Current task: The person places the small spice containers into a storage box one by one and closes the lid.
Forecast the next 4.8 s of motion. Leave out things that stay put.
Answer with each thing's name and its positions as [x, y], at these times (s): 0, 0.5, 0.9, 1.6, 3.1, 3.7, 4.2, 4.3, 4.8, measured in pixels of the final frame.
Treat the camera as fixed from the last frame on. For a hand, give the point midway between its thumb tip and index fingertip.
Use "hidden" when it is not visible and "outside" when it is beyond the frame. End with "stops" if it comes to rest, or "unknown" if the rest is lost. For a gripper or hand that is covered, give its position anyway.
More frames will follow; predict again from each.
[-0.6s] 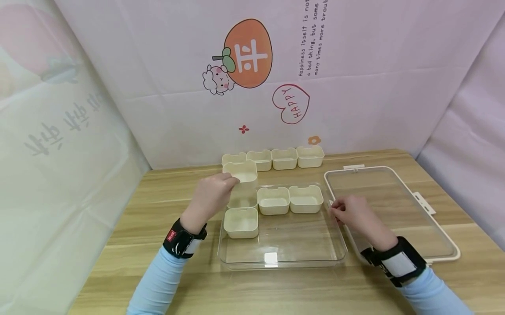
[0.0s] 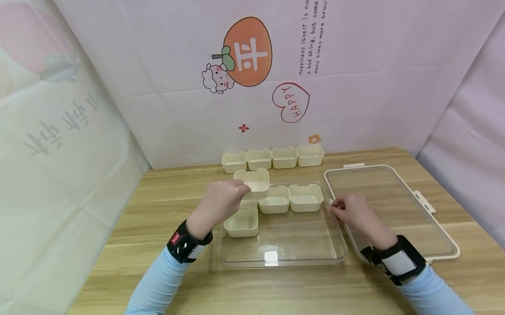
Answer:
small cream spice container: [252, 184] [263, 190] [272, 196] [282, 207] [278, 220] stops
left hand: [245, 192] [253, 198] [260, 202] [269, 213] [271, 223] [270, 223] stops

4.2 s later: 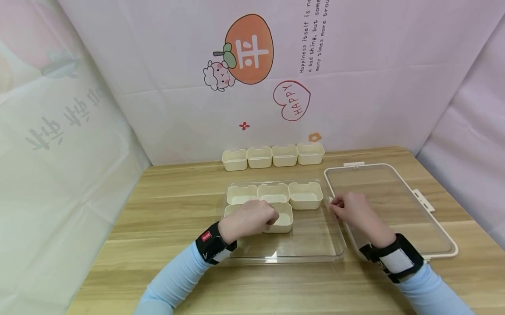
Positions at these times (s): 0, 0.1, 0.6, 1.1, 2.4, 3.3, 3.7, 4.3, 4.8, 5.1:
left hand: [270, 224] [270, 224] [271, 224] [272, 225] [240, 159] [235, 162] [236, 163] [233, 164] stops

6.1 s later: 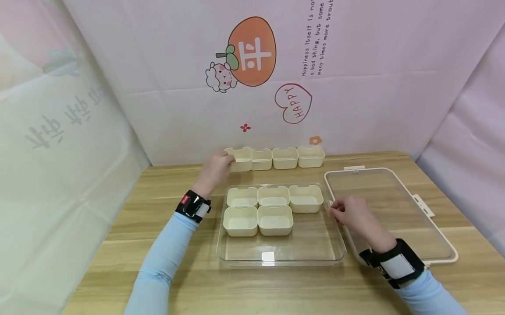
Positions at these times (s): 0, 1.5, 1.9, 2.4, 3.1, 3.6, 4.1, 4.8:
small cream spice container: [239, 159] [272, 169] [283, 176] [294, 186] [306, 199] [314, 209] [317, 214] [314, 220]
left hand: [238, 162] [269, 175] [277, 182] [287, 191] [294, 203] [300, 214] [305, 219] [306, 223]

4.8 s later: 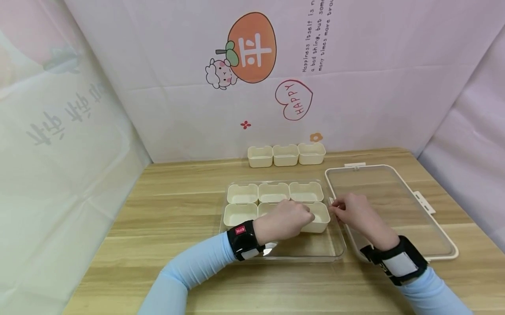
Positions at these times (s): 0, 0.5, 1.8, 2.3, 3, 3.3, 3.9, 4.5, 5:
left hand: [306, 221] [308, 221] [315, 222] [307, 184] [275, 156] [269, 152] [262, 149] stops

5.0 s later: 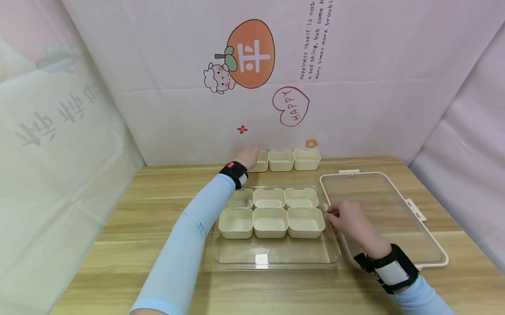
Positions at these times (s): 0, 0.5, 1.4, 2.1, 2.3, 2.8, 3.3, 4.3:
small cream spice container: [260, 160] [259, 161] [257, 158] [253, 163] [251, 166] [249, 174] [245, 183] [236, 214]
left hand: [260, 157] [261, 153] [253, 157] [250, 165] [248, 169] [246, 179] [239, 190] [229, 221]

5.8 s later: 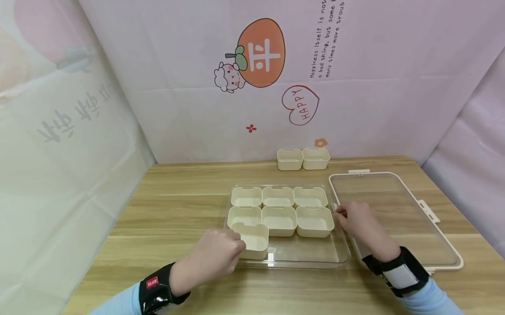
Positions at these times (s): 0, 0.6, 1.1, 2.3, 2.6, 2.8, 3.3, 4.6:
left hand: [238, 252] [241, 256] [236, 257] [237, 255] [235, 253] [237, 254] [240, 254] [265, 185]

